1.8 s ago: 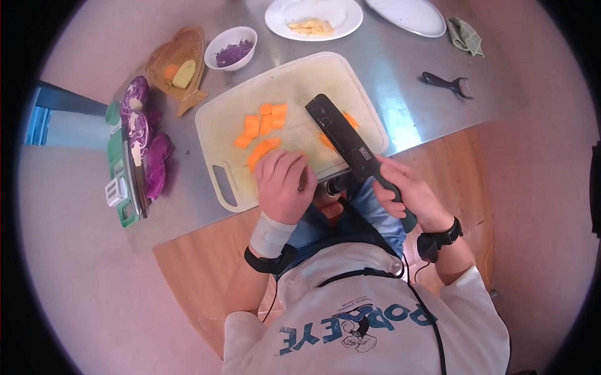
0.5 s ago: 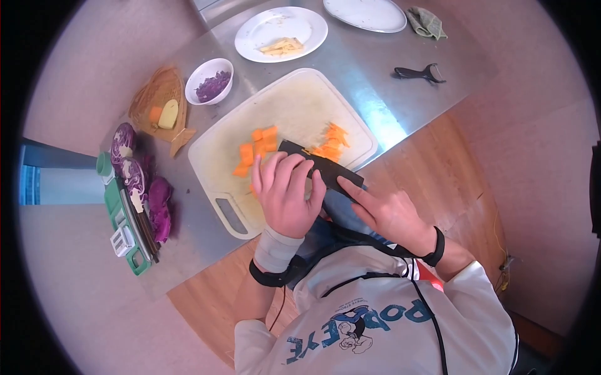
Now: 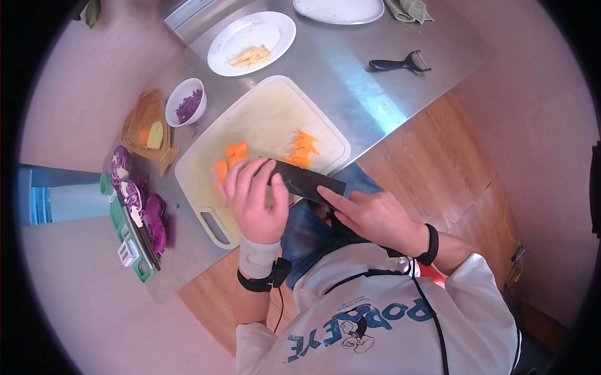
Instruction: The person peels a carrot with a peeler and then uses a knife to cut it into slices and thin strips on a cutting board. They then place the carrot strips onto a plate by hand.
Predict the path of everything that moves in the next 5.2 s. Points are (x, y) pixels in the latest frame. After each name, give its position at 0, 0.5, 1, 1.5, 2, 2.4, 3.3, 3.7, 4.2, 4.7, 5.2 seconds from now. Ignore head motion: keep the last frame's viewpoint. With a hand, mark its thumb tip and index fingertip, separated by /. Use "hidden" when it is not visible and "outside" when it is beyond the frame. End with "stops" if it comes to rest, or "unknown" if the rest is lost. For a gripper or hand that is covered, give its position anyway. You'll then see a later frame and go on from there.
black kitchen knife: (325, 187) (302, 192) (296, 197) (289, 196) (297, 191) (295, 197) (289, 197) (292, 196) (308, 179) (308, 178) (323, 184)
left hand: (276, 177)/(273, 166) (274, 197)/(271, 188) stops
right hand: (341, 214)/(321, 188) (333, 216)/(314, 193) (326, 219)/(308, 197) (317, 219)/(303, 196) (321, 215)/(307, 190) (322, 221)/(308, 198) (315, 217)/(302, 195) (318, 217)/(303, 194) (332, 200)/(315, 180) (337, 208)/(321, 177) (338, 211)/(321, 183)

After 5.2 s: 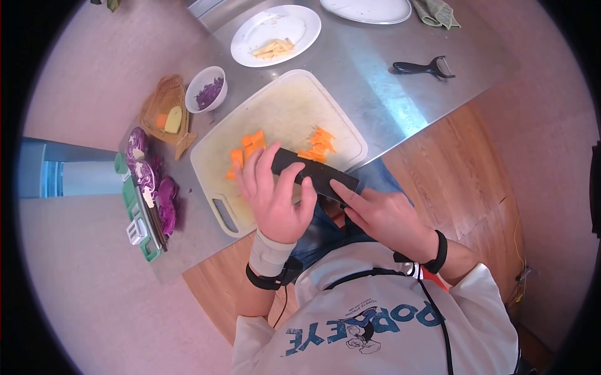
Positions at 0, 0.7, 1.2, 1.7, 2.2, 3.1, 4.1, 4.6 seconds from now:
black kitchen knife: (336, 183) (333, 173) (324, 178) (321, 178) (321, 178) (324, 179) (322, 191) (318, 196)
carrot slice: (251, 177) (251, 177) (251, 177) (251, 179) (247, 179) (287, 179) (292, 178) hidden
left hand: (303, 180)/(296, 165) (257, 181)/(255, 169) (256, 184)/(248, 170) (253, 187)/(245, 177) (251, 187)/(239, 178) (288, 185)/(281, 176) (292, 187)/(287, 180) (293, 190)/(290, 183)
right hand: (349, 211)/(334, 182) (356, 210)/(346, 176) (352, 215)/(339, 181) (350, 216)/(337, 182) (350, 215)/(336, 182) (353, 216)/(339, 183) (350, 219)/(335, 192) (346, 221)/(333, 197)

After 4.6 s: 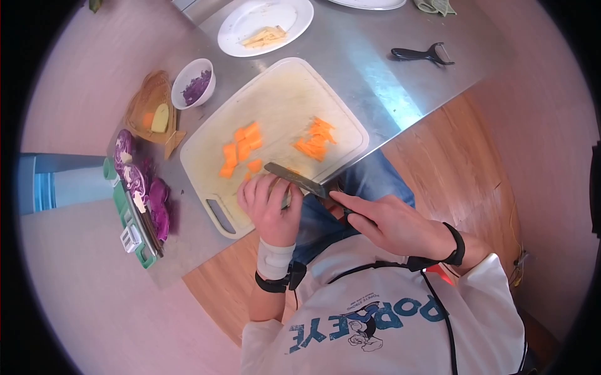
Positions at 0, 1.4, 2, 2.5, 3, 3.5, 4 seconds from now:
black kitchen knife: (320, 191) (319, 182) (320, 184) (322, 184) (308, 181) (317, 172) (319, 176)
left hand: (291, 185)/(288, 179) (293, 183)/(291, 176) (295, 183)/(292, 177) (295, 183)/(292, 176) (295, 185)/(292, 179) (288, 178)/(285, 168) (278, 174)/(275, 163)
right hand: (352, 217)/(336, 192) (346, 206)/(331, 181) (350, 213)/(335, 187) (350, 209)/(337, 188) (333, 206)/(324, 183) (344, 199)/(330, 172) (353, 203)/(334, 178)

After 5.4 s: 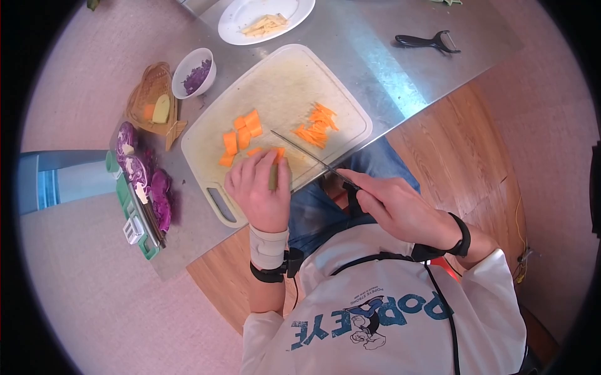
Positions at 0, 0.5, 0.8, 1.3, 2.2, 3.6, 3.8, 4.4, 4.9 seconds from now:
black kitchen knife: (327, 166) (321, 176) (322, 175) (322, 170) (319, 169) (320, 175) (319, 172) (311, 174) (323, 156)
carrot slice: (279, 154) (293, 170) hidden hidden hidden hidden (292, 164) stops
left hand: (280, 161)/(275, 152) (292, 173)/(289, 166) (292, 176)/(288, 168) (293, 174)/(291, 167) (292, 174)/(290, 164) (291, 175)/(287, 168) (292, 174)/(289, 168) (290, 178)/(285, 173) (291, 173)/(287, 165)
right hand: (358, 195)/(341, 167) (372, 210)/(334, 178) (374, 214)/(329, 181) (372, 208)/(330, 171) (367, 204)/(331, 163) (363, 210)/(330, 174) (364, 207)/(329, 169) (362, 212)/(317, 177) (363, 191)/(333, 153)

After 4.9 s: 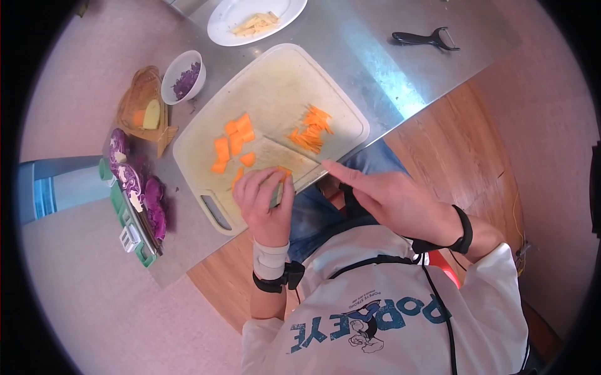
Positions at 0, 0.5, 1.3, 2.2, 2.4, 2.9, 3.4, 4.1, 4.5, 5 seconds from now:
black kitchen knife: (317, 162) (329, 170) (342, 172) (319, 182) (318, 182) (315, 182) (318, 180) (306, 178) (316, 175) (315, 184)
left hand: (285, 180)/(281, 172) (301, 166)/(292, 154) (308, 161)/(304, 144) (286, 180)/(280, 174) stops
right hand: (360, 197)/(328, 160) (371, 200)/(328, 178) (372, 204)/(331, 183) (368, 213)/(330, 182) (367, 213)/(329, 182) (363, 213)/(327, 180) (367, 221)/(331, 184) (357, 221)/(310, 183) (363, 212)/(328, 175) (362, 220)/(328, 184)

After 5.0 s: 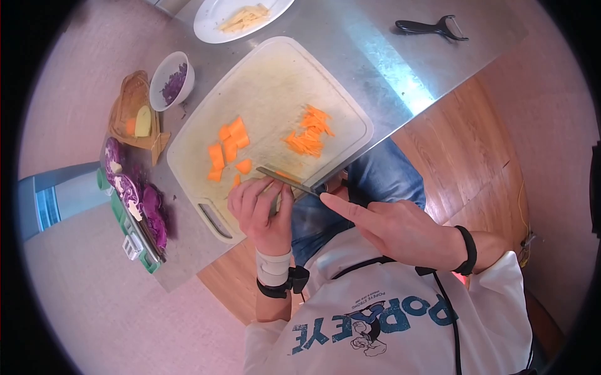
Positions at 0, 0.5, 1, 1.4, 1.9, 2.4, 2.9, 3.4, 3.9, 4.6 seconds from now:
black kitchen knife: (315, 192) (300, 187) (316, 169) (308, 190) (309, 191) (301, 182) (306, 190) stops
right hand: (365, 228)/(328, 194) (355, 226)/(310, 189) (361, 210)/(327, 172) (359, 222)/(322, 190) (360, 222)/(322, 189) (349, 213)/(312, 177) (357, 220)/(318, 187) (361, 231)/(318, 202) (362, 234)/(316, 202) (361, 233)/(317, 193)

